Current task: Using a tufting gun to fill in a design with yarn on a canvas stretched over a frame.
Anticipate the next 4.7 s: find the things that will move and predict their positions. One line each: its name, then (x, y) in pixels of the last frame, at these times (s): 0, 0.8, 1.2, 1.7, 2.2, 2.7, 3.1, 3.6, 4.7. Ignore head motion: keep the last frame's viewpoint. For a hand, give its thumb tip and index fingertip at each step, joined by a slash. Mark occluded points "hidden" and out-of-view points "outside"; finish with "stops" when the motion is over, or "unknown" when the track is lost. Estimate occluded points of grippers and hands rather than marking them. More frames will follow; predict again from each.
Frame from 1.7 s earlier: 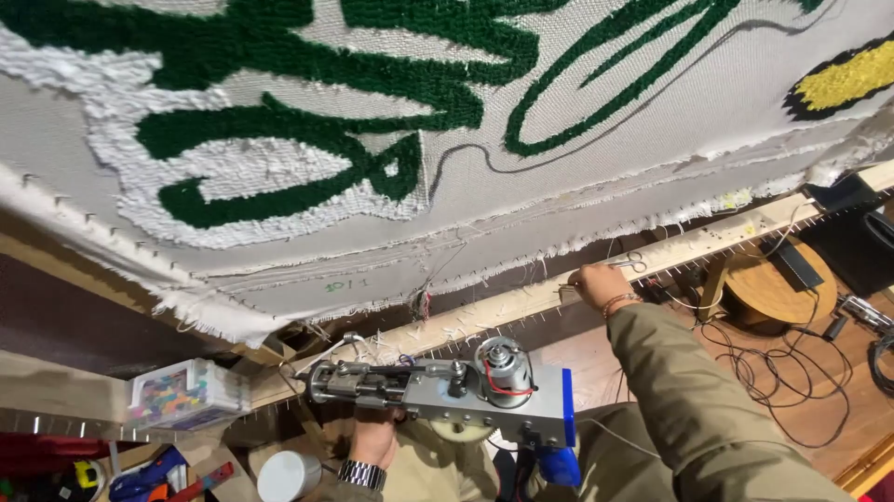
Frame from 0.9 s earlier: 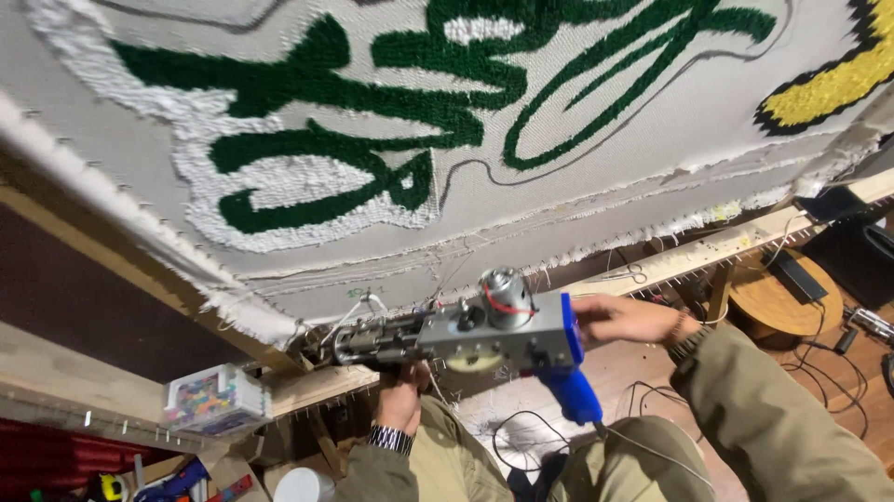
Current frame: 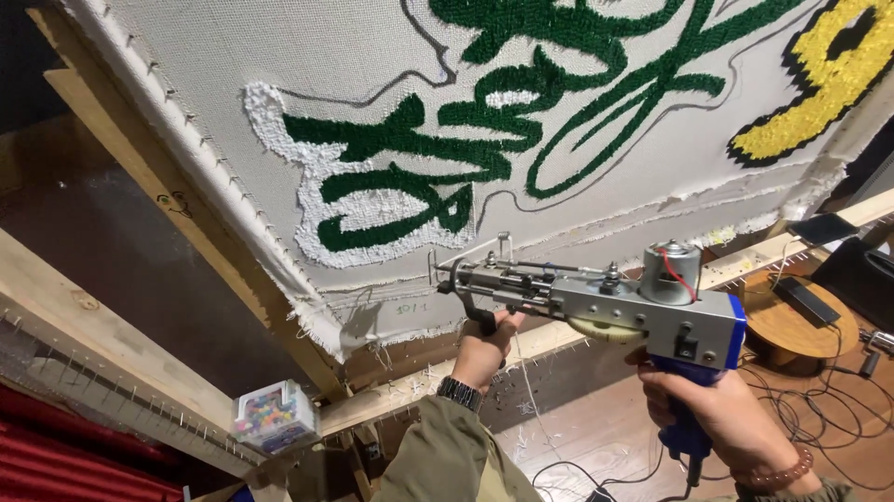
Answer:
grey and blue tufting gun: (622, 312) (641, 284) (622, 274) (602, 265) (584, 260) (556, 259) (548, 259) (546, 258) (614, 282)
left hand: (519, 315)/(516, 335) (540, 285)/(531, 283) (523, 261)/(519, 264) (509, 252)/(506, 253) (501, 246)/(498, 248) (489, 242)/(485, 242) (487, 240)/(485, 246) (485, 235)/(478, 235) (532, 264)/(529, 261)
right hand: (643, 376)/(631, 369) (659, 358)/(645, 348) (628, 344)/(624, 342) (606, 329)/(608, 325) (589, 333)/(591, 325) (542, 322)/(542, 326) (533, 322)/(539, 318) (533, 320)/(540, 337) (620, 363)/(629, 329)

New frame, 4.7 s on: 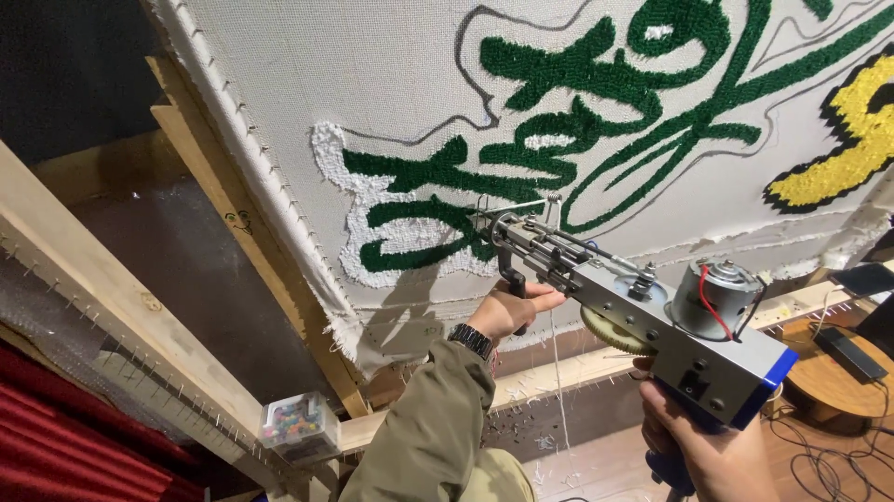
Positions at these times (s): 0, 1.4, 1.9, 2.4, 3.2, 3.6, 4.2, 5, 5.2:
grey and blue tufting gun: (645, 321) (613, 305) (593, 293) (585, 287) (624, 304) (658, 317) (624, 313) (586, 293) (583, 290)
left hand: (563, 297)/(558, 293) (552, 293)/(547, 297) (537, 283)/(534, 286) (528, 274)/(525, 276) (553, 291)/(549, 292) (571, 300)/(568, 300) (559, 300)/(551, 306) (528, 282)/(526, 282) (527, 280)/(513, 282)
right hand: (649, 404)/(659, 369) (607, 371)/(622, 382) (585, 359)/(598, 368) (579, 356)/(569, 350) (615, 370)/(631, 386) (646, 388)/(659, 396) (616, 378)/(631, 401) (576, 355)/(580, 365) (576, 356)/(571, 348)

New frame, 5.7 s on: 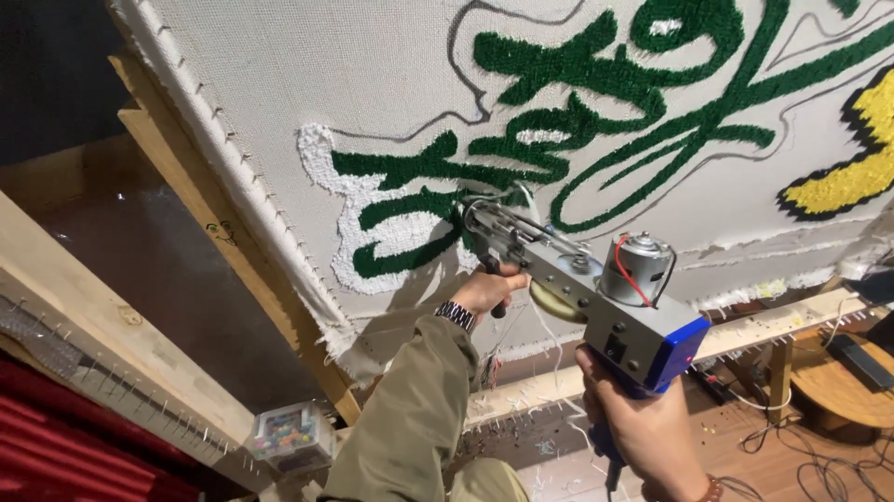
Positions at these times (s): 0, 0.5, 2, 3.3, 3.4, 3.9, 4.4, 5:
grey and blue tufting gun: (591, 294) (636, 318) (592, 312) (638, 320) (655, 327) (677, 338) (694, 348) (695, 357)
left hand: (530, 275)/(524, 269) (564, 301)/(559, 306) (535, 296)/(525, 304) (566, 307)/(566, 312) (576, 306)/(575, 318) (581, 329)/(578, 308) (475, 245)/(468, 237) (477, 253)/(475, 254)
right hand: (584, 368)/(578, 358) (633, 396)/(651, 409) (587, 386)/(591, 380) (636, 397)/(654, 413) (651, 404)/(670, 412) (675, 418)/(687, 426) (688, 424)/(708, 444) (687, 433)/(690, 425)

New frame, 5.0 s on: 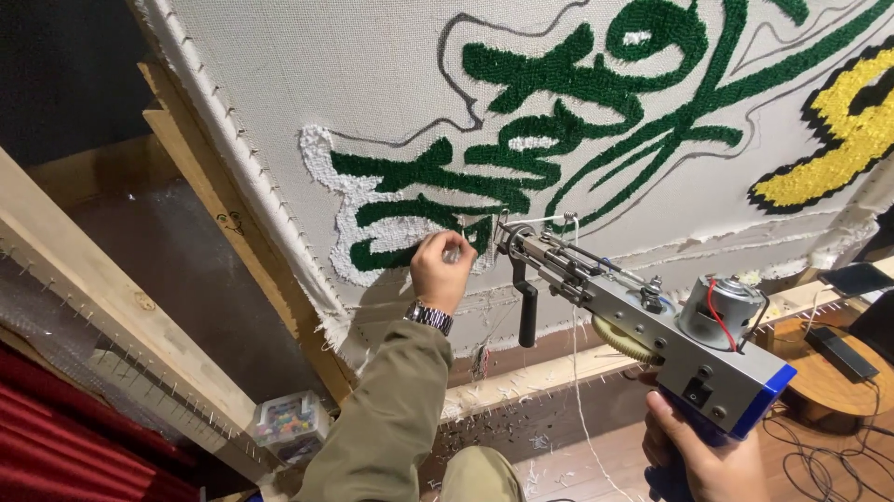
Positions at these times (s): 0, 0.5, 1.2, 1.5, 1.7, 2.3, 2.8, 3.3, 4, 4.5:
grey and blue tufting gun: (657, 330) (651, 333) (647, 336) (650, 335) (650, 336) (650, 337) (654, 337) (642, 339) (612, 324) (592, 316)
left hand: (463, 245)/(461, 245) (458, 227)/(458, 228) (457, 230)/(460, 233) (462, 243)/(459, 238) (463, 231)/(458, 228) (466, 233)/(459, 232) (466, 256)/(465, 250) (498, 291)/(491, 288) (547, 313)/(542, 316) (538, 305)/(536, 306)
right hand: (649, 398)/(653, 393) (647, 401)/(664, 414) (644, 403)/(655, 405) (646, 403)/(652, 400) (646, 404)/(655, 401) (646, 404)/(643, 393) (650, 402)/(646, 394) (643, 407)/(640, 400) (607, 390)/(622, 408) (587, 381)/(595, 382)

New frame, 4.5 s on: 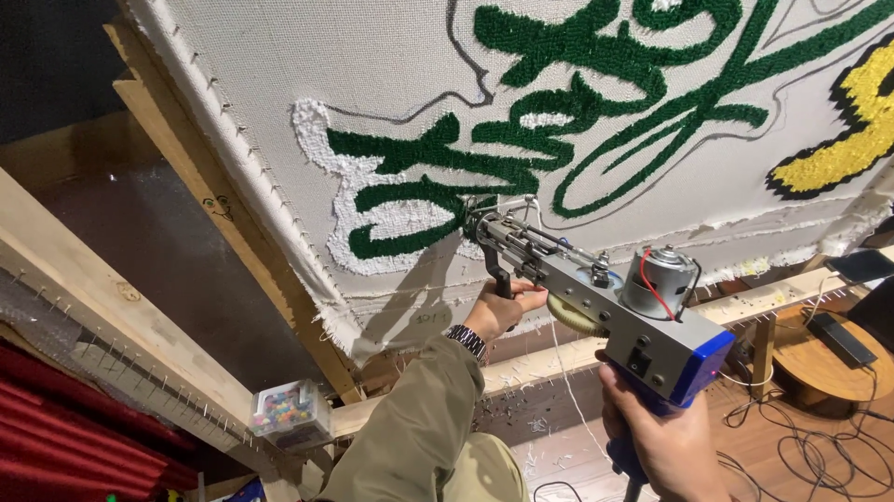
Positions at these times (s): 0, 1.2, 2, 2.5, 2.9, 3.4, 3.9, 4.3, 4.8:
grey and blue tufting gun: (605, 307) (576, 293) (651, 317) (668, 323) (677, 327) (686, 334) (689, 335) (686, 335) (679, 332)
left hand: (546, 293)/(543, 294) (520, 273)/(518, 279) (575, 297)/(539, 267) (582, 300)/(576, 301) (595, 305)/(588, 315) (587, 320)/(588, 306) (473, 227)/(463, 217) (468, 218)/(469, 212) (488, 237)/(474, 216)
right hand: (602, 377)/(610, 377) (571, 367)/(573, 343) (642, 387)/(658, 391) (659, 403)/(669, 389) (673, 409)/(669, 385) (682, 408)/(666, 386) (684, 407)/(671, 383) (677, 412)/(667, 389) (672, 408)/(678, 401)

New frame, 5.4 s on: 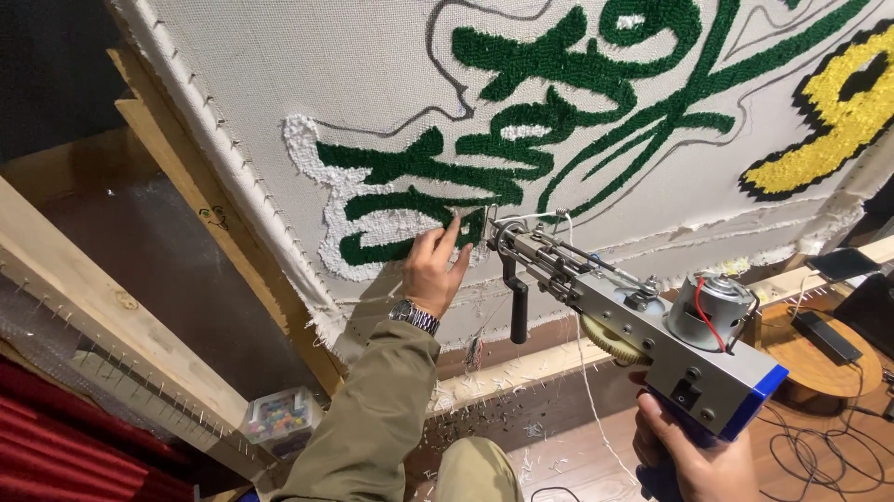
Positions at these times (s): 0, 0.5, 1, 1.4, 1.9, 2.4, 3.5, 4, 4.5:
grey and blue tufting gun: (644, 328) (632, 324) (612, 322) (621, 321) (612, 311) (595, 302) (559, 294) (563, 288) (567, 282)
left hand: (471, 247)/(457, 222) (502, 296)/(514, 281) (547, 308)/(532, 313) (551, 311)/(538, 315) (543, 307)/(540, 312) (540, 298)/(537, 298) (501, 284)/(500, 287) (521, 270)/(503, 280) (516, 266)/(502, 274)
right hand: (640, 400)/(643, 395) (629, 396)/(634, 394) (614, 397)/(616, 389) (621, 394)/(631, 390) (608, 380)/(621, 387) (589, 366)/(600, 377) (548, 358)/(554, 340) (544, 341)/(549, 352) (549, 336)/(560, 354)

